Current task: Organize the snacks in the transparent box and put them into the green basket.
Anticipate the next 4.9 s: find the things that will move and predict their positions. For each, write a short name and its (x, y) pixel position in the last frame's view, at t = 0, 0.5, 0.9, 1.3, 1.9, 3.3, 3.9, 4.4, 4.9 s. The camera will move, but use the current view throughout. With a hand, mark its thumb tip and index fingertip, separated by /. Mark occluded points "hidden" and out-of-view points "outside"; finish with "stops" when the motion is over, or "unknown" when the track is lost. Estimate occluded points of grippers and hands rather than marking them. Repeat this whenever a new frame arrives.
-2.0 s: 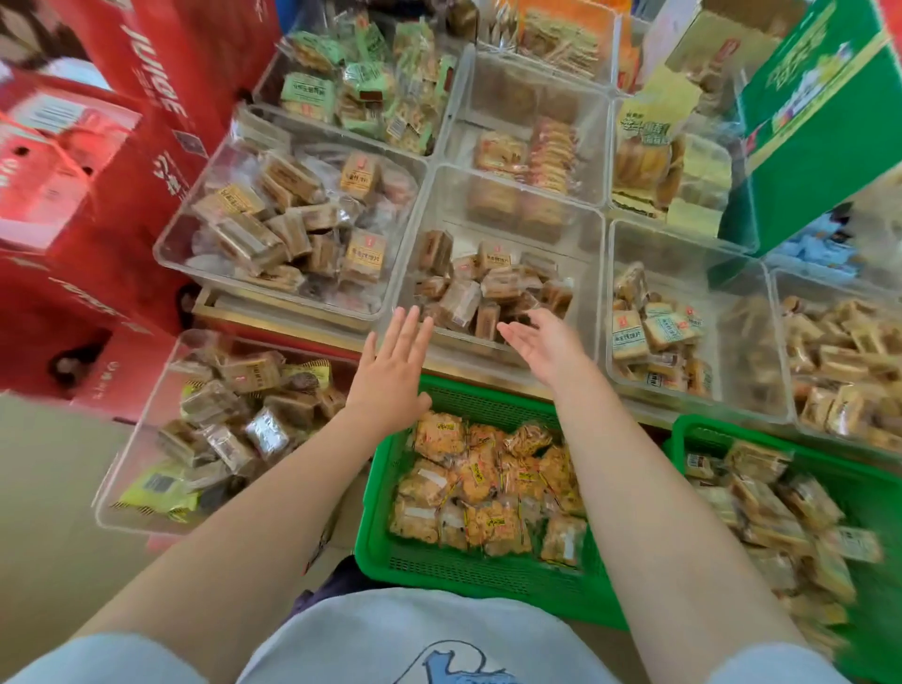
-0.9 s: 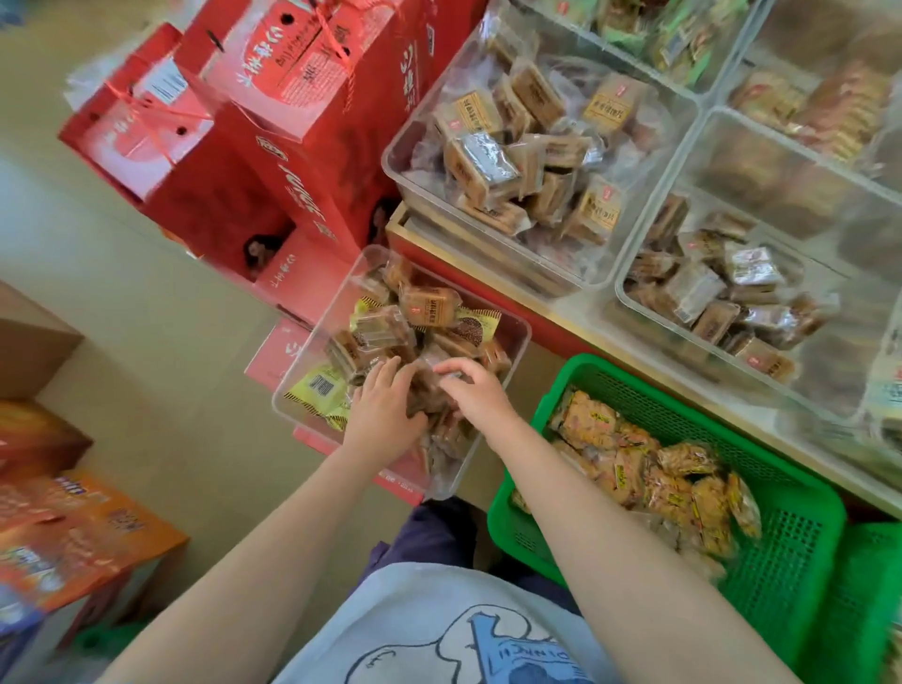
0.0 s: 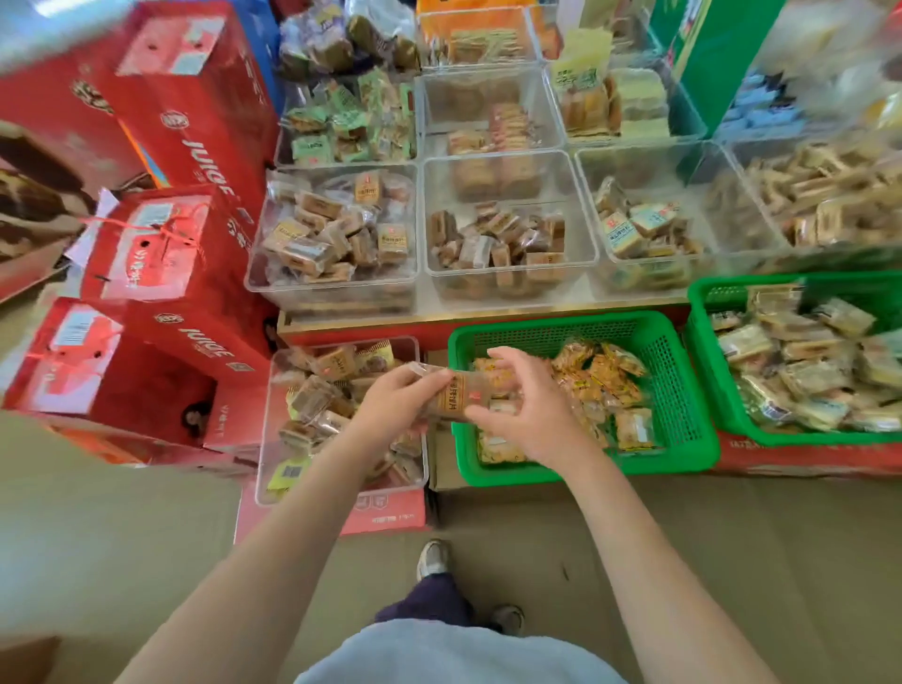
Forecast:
brown wrapped cake: (454, 394) (374, 327) (440, 250) (467, 245) hidden hidden hidden hidden hidden
brown wrapped cake: (393, 241) (393, 241) (393, 241) (393, 241) (393, 241) (386, 236) (451, 232) stops
brown wrapped cake: (352, 220) (352, 220) (352, 220) (352, 220) (352, 220) (352, 220) (352, 220) (345, 224) (356, 202)
brown wrapped cake: (307, 255) (307, 255) (305, 250) (302, 245) (299, 238) (351, 272) stops
left hand: (447, 369)/(448, 383) (309, 299)/(316, 303) (328, 270)/(307, 240) (347, 278)/(318, 244) (284, 238)/(278, 235) (331, 273)/(314, 251) (346, 282)/(324, 253) (316, 335)/(302, 290) (360, 312)/(363, 264)
right hand: (468, 407)/(485, 356) (370, 354)/(384, 321) (432, 268)/(448, 258) (455, 229)/(475, 225) (351, 237)/(339, 233) (375, 247)/(389, 216) (442, 250)/(452, 247) (331, 247)/(334, 228) (364, 211)/(376, 207)

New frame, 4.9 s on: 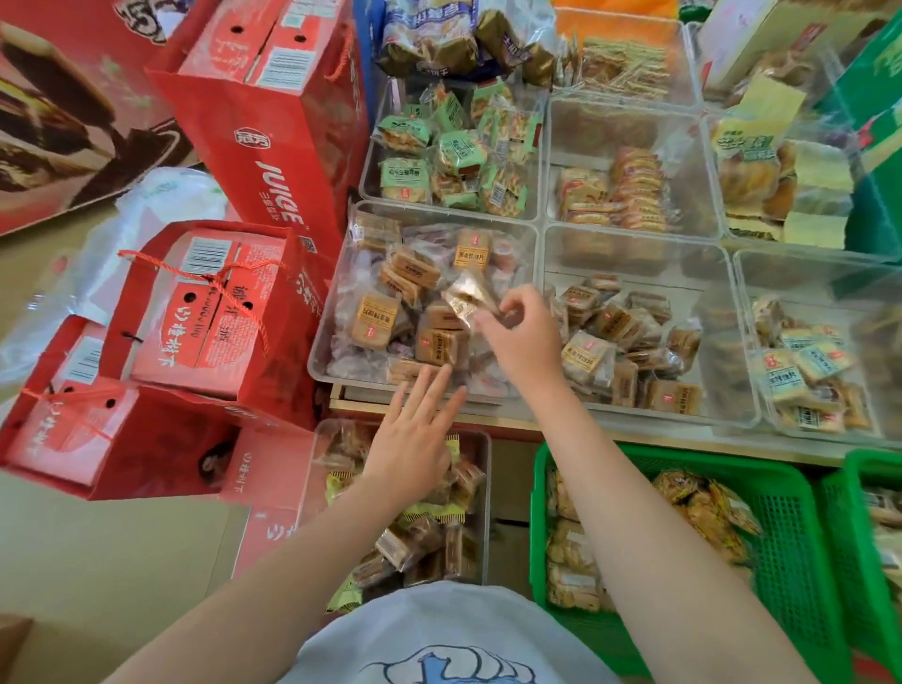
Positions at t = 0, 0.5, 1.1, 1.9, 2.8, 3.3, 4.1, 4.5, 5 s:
brown wrapped cake: (472, 298) (599, 307) (593, 311) hidden hidden hidden hidden hidden hidden
brown wrapped cake: (443, 319) (443, 319) (458, 316) (568, 279) stops
brown wrapped cake: (437, 347) (437, 347) (437, 347) (437, 347) (598, 275) (587, 312) stops
brown wrapped cake: (411, 372) (411, 372) (411, 372) (411, 372) (411, 372) (411, 372) (410, 373) (498, 368) (595, 375)
left hand: (447, 436)/(463, 376) (461, 445)/(483, 383) (454, 447)/(484, 383) (472, 414)/(468, 365) (504, 437)/(511, 375) (480, 443)/(500, 380) (375, 408)/(377, 398) (472, 353)/(471, 354) (557, 352)/(558, 363)
right hand: (481, 314)/(499, 314) (576, 318)/(592, 299) (465, 328)/(480, 309) (537, 302)/(534, 301) (612, 302)/(619, 305) (561, 353)/(555, 352) (400, 371)/(442, 357) (475, 381)/(500, 349) (597, 365)/(591, 371)

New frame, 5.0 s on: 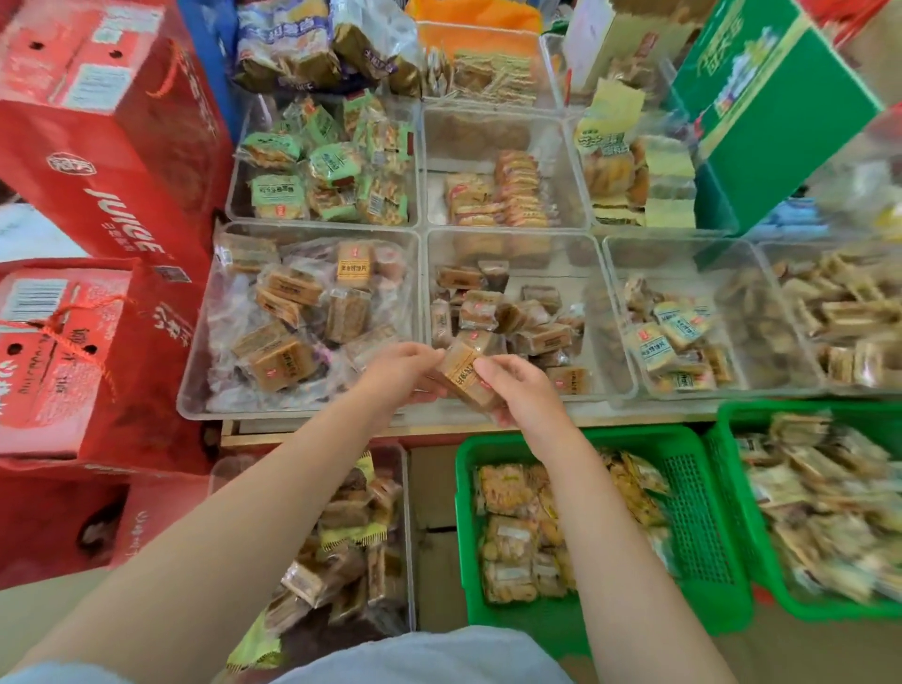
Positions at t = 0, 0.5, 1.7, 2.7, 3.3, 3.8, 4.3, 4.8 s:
brown wrapped cake: (471, 371) (539, 345) hidden hidden hidden hidden hidden hidden
brown wrapped cake: (369, 348) (369, 348) (400, 381) (358, 355) (444, 268) (450, 280) stops
brown wrapped cake: (347, 315) (347, 315) (347, 315) (347, 315) (347, 315) (347, 315) (351, 311) (491, 279)
left hand: (441, 353)/(445, 363) (419, 415)/(405, 369) (380, 359)/(382, 349) (342, 431)/(319, 379) (331, 364)/(306, 324) (327, 370)/(313, 341) (330, 371)/(316, 340) (340, 373)/(324, 336)
right hand: (478, 360)/(477, 366) (520, 349)/(530, 335) (402, 404)/(411, 358) (374, 370)/(356, 330) (441, 255)/(433, 269) (356, 308)/(355, 286) (350, 313)/(368, 297) (491, 293)/(513, 283)

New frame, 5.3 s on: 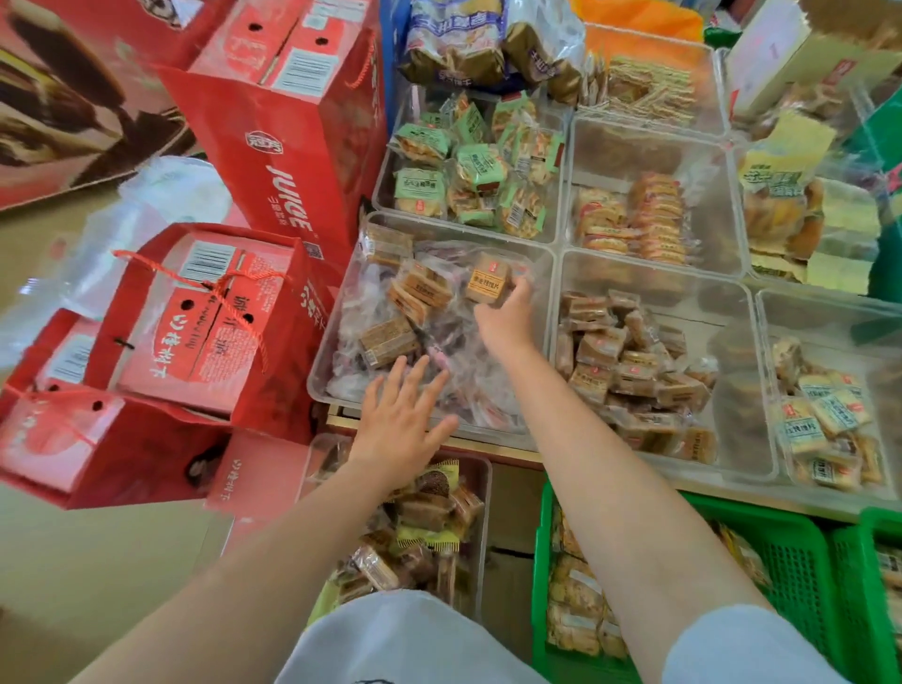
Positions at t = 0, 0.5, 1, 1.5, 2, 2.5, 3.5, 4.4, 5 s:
brown wrapped cake with orange label: (488, 279) (484, 272) (623, 310) (682, 334) stops
brown wrapped cake: (426, 283) (426, 283) (426, 283) (426, 283) (426, 283) (426, 289) (716, 384) (712, 374) (712, 374)
brown wrapped cake: (388, 341) (388, 341) (388, 341) (388, 341) (388, 341) (388, 341) (388, 341) (397, 339) (504, 371)
left hand: (454, 407)/(443, 363) (456, 409)/(446, 366) (560, 453)/(550, 393) (566, 457)/(556, 392) (429, 427)/(421, 379) (429, 428)/(417, 373) (540, 486)/(561, 422) (393, 362)/(391, 319) (508, 340)/(514, 367)
right hand: (477, 306)/(502, 279) (470, 300)/(462, 283) (622, 339)/(625, 315) (606, 384)/(616, 342) (509, 338)/(517, 311) (404, 303)/(440, 297) (666, 430)/(700, 395) (501, 384)/(514, 359) (530, 400)/(530, 343)

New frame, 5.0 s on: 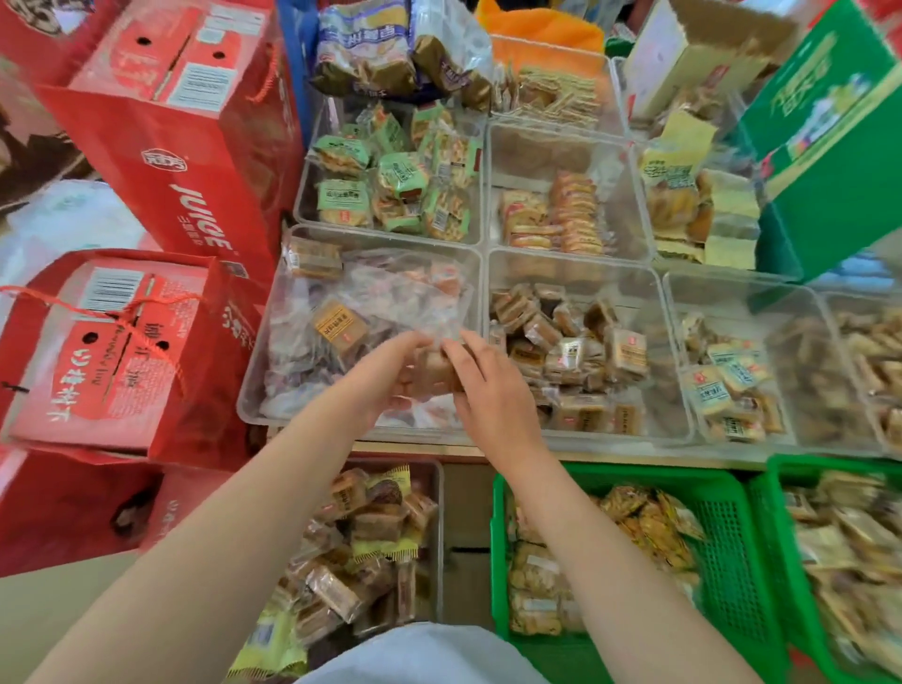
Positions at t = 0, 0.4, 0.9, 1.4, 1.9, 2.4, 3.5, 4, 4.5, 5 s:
brown wrapped cake: (431, 371) (595, 282) (581, 299) (581, 299) (581, 299) hidden hidden hidden hidden hidden
brown wrapped cake: (340, 326) (340, 326) (340, 326) (341, 331) (466, 389) (570, 295) hidden hidden hidden hidden
brown wrapped cake: (313, 258) (313, 258) (313, 258) (313, 258) (313, 258) (313, 258) (310, 253) (438, 296) (518, 395) (676, 388)
left hand: (430, 340)/(439, 366) (492, 425)/(480, 365) (444, 412)/(446, 358) (342, 354)/(336, 307) (465, 409)/(472, 349) (496, 416)/(478, 363) (318, 417)/(311, 382) (341, 415)/(315, 381) (505, 376)/(496, 357) (546, 407)/(512, 357)
right hand: (460, 396)/(452, 340) (583, 300)/(615, 278) (453, 358)/(461, 330) (448, 369)/(458, 343) (480, 369)/(473, 365) (583, 329)/(581, 327) (309, 275)/(327, 246) (431, 315)/(456, 287) (546, 370)/(508, 390) (653, 395)/(687, 395)

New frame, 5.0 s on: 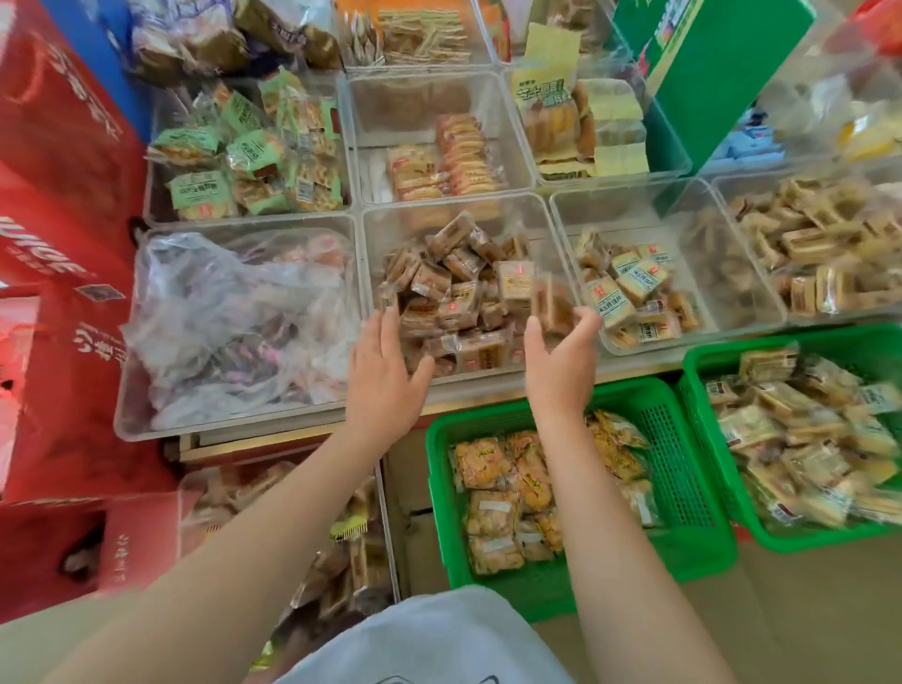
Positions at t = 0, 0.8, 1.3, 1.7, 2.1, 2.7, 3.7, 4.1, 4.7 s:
brown wrapped cake: (554, 303) (545, 331) stops
brown wrapped cake: (286, 580) (286, 580) (264, 596) (230, 527) (349, 443) (395, 349) stops
brown wrapped cake: hidden hidden hidden (304, 581) (304, 581) (304, 581) (301, 524) (347, 460) (459, 278)
left hand: (431, 353)/(392, 311) (236, 558)/(226, 512) (208, 615)/(205, 564) (208, 534)/(216, 505) (298, 423)/(284, 384) (315, 469)/(290, 398) (252, 539)/(256, 520) (329, 436)/(320, 420) (329, 469)/(287, 399)
right hand: (532, 316)/(569, 308) (355, 518)/(350, 517) (267, 611)/(297, 565) (208, 567)/(233, 506) (359, 451)/(368, 440) (432, 395)/(428, 381) (316, 522)/(317, 524) (346, 495)/(364, 423) (445, 342)/(468, 298)

